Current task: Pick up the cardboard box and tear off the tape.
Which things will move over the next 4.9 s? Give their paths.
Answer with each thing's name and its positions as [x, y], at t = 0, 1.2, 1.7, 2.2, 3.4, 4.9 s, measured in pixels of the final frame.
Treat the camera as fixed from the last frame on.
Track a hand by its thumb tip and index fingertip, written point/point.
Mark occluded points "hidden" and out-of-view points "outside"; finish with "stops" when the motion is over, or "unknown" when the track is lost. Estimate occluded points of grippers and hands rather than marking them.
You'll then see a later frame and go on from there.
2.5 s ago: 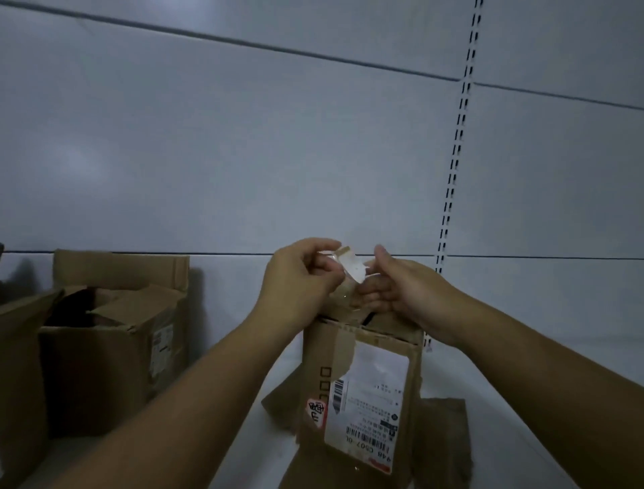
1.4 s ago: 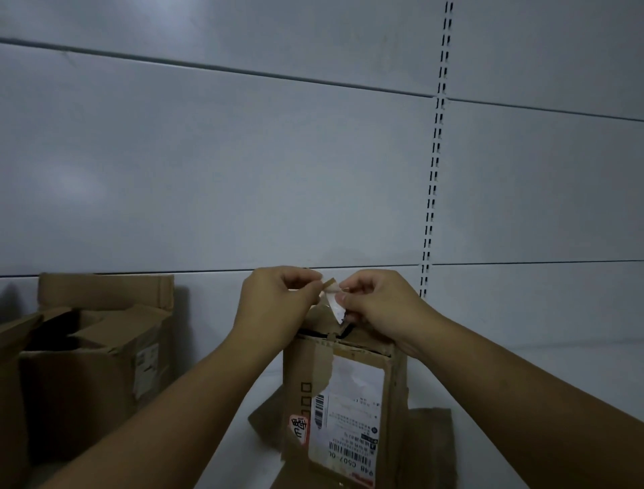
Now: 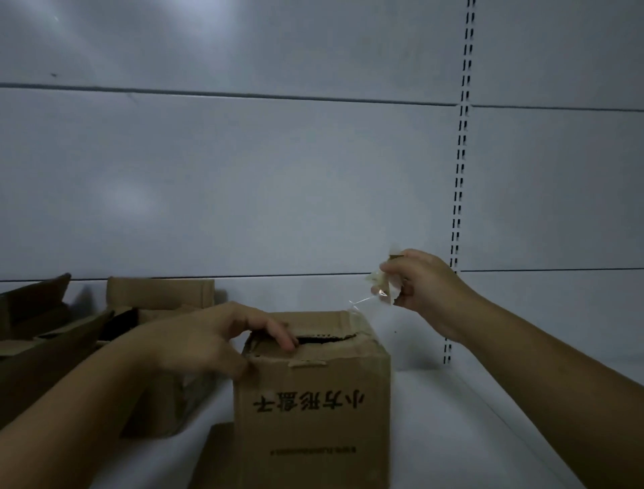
small cardboard box with printed Chinese text: [312, 398] [311, 402] [311, 411] [306, 416] [310, 425] [313, 421]
crumpled clear packing tape: [384, 286] [392, 317] [408, 317] [369, 339] [366, 354] [387, 335]
left hand: [229, 384]/[249, 365] [345, 333]/[358, 320] [343, 333]/[355, 323] [318, 346]/[355, 334] [318, 342]/[349, 340] [377, 368]/[368, 332]
right hand: [377, 267]/[378, 269] [396, 328]/[386, 327] [445, 301]/[439, 289] [361, 338]/[336, 340] [368, 339]/[365, 346] [401, 377]/[414, 380]

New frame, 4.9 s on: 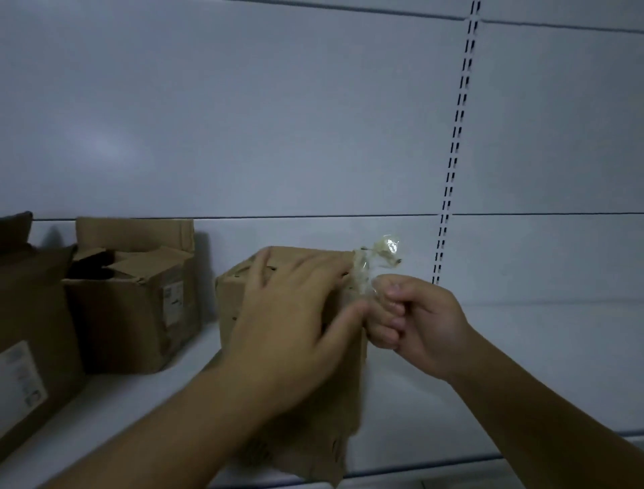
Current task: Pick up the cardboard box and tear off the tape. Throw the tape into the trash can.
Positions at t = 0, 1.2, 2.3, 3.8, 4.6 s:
small cardboard box with printed Chinese text: [297, 353] [301, 329] [301, 336] [299, 331] [366, 348]
crumpled clear packing tape: [374, 264] [342, 260] [330, 265] [419, 222] [480, 270]
left hand: [362, 297]/[354, 264] [267, 311]/[326, 232] [311, 297]/[325, 255] [345, 297]/[345, 233] [497, 242]/[518, 233]
right hand: [387, 304]/[400, 309] [371, 268]/[384, 291] [302, 286]/[328, 321] [451, 221]/[436, 241] [487, 321]/[482, 250]

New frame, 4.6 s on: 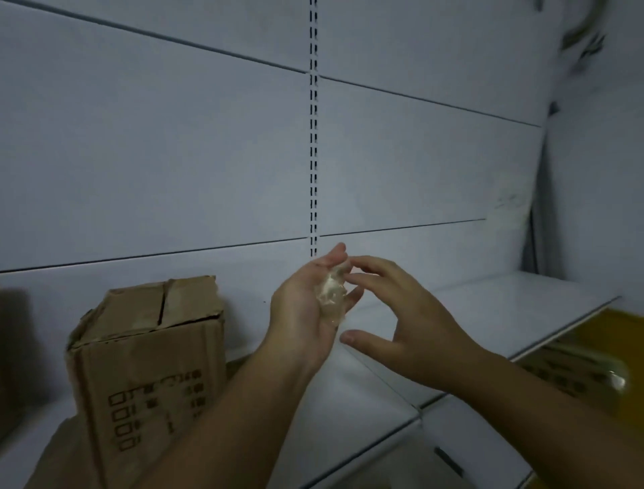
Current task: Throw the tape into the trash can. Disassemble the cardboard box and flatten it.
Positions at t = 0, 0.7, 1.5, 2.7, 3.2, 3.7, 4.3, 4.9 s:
crumpled clear packing tape: [333, 290] [573, 441] outside outside outside outside hidden hidden
left hand: [344, 264]/[358, 255] [550, 423]/[598, 447] outside outside/[382, 484] outside outside/[398, 470] [591, 430]/[565, 388] [208, 272]/[205, 251]
right hand: [340, 336]/[332, 273] [587, 449]/[569, 431] [439, 485]/outside outside outside outside/[448, 477] outside/[558, 437] [290, 304]/[286, 271]

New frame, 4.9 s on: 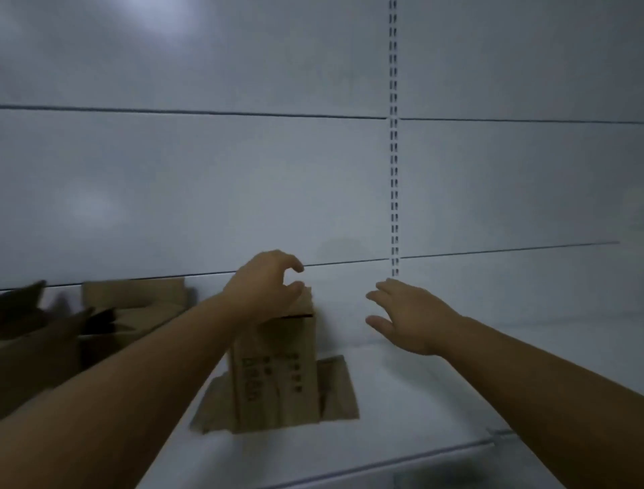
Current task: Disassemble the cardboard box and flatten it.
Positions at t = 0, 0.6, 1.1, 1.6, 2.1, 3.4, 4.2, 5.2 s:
small cardboard box with printed Chinese text: [274, 363] [304, 357] [335, 331] [387, 375] [390, 384] [391, 387] [383, 377] [373, 373]
left hand: [304, 282]/[303, 267] [272, 305]/[287, 310] [310, 308]/[300, 276] [311, 372]/[322, 363] [365, 434]/[353, 452] [347, 376]/[329, 362] [324, 364]/[319, 341] [364, 388]/[359, 389]
right hand: [365, 313]/[364, 286] [299, 307]/[314, 309] [347, 287]/[349, 258] [368, 351]/[356, 337] [382, 351]/[376, 344] [392, 342]/[397, 359] [382, 318]/[383, 346] [336, 336]/[345, 353]

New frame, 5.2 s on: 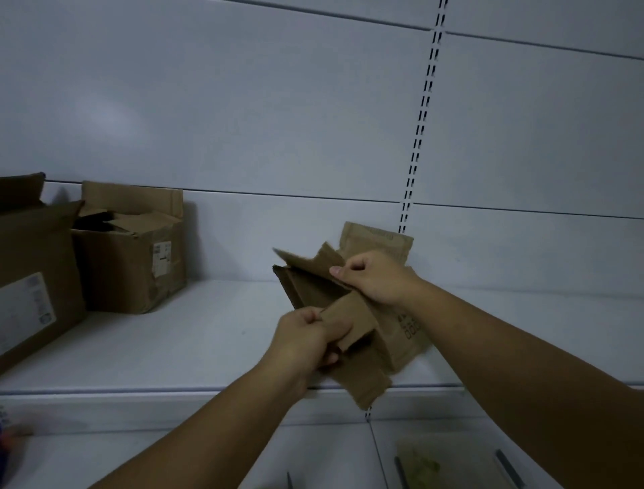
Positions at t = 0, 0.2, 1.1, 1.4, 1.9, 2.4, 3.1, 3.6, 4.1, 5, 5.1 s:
small cardboard box with printed Chinese text: [357, 308] [344, 332] [324, 343] [321, 346] [317, 334] [282, 325] [300, 367] [306, 354] [457, 383] outside outside
left hand: [346, 319]/[341, 320] [265, 311]/[263, 311] [271, 345]/[292, 338] [291, 360]/[310, 346] [290, 328]/[298, 322] [257, 312]/[253, 319] [299, 355]/[296, 315] [278, 312]/[259, 293] [383, 308]/[363, 293] outside outside
right hand: [327, 267]/[332, 285] [326, 294]/[316, 286] [336, 326]/[326, 311] [343, 328]/[329, 313] [345, 310]/[336, 304] [317, 340]/[304, 309] [342, 322]/[355, 306] [371, 334]/[381, 301] [526, 351]/[523, 321] outside outside

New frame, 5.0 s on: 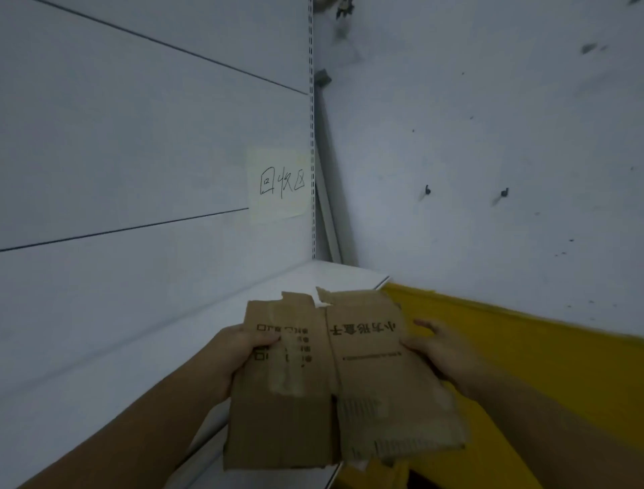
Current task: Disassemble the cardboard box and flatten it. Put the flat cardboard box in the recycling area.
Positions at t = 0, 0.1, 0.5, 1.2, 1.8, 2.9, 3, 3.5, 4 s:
small cardboard box with printed Chinese text: [337, 378] [348, 362] [391, 309] [350, 271] [354, 264] [354, 264] [354, 264] hidden hidden
left hand: [282, 339]/[284, 337] [294, 324]/[298, 322] [337, 294]/[333, 279] [314, 240]/[306, 230] [331, 268]/[314, 265] [286, 291]/[251, 276] [245, 305]/[196, 291] outside unknown
right hand: [395, 332]/[407, 316] [403, 321]/[412, 312] [421, 267]/[417, 269] [383, 257]/[382, 260] [349, 261]/[332, 249] [309, 280]/[293, 273] [290, 310]/[260, 283] outside unknown

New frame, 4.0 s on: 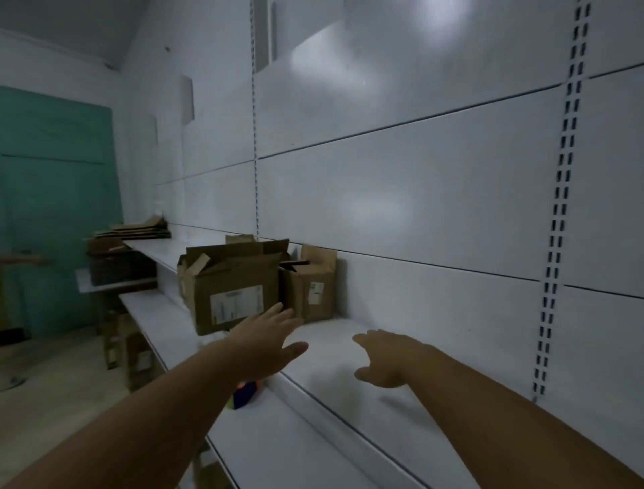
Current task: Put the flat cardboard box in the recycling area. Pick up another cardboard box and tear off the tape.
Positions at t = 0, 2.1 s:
brown cardboard box with small white label: [308, 285] [377, 295]
left hand: [309, 341]/[308, 312] [313, 280]/[327, 289]

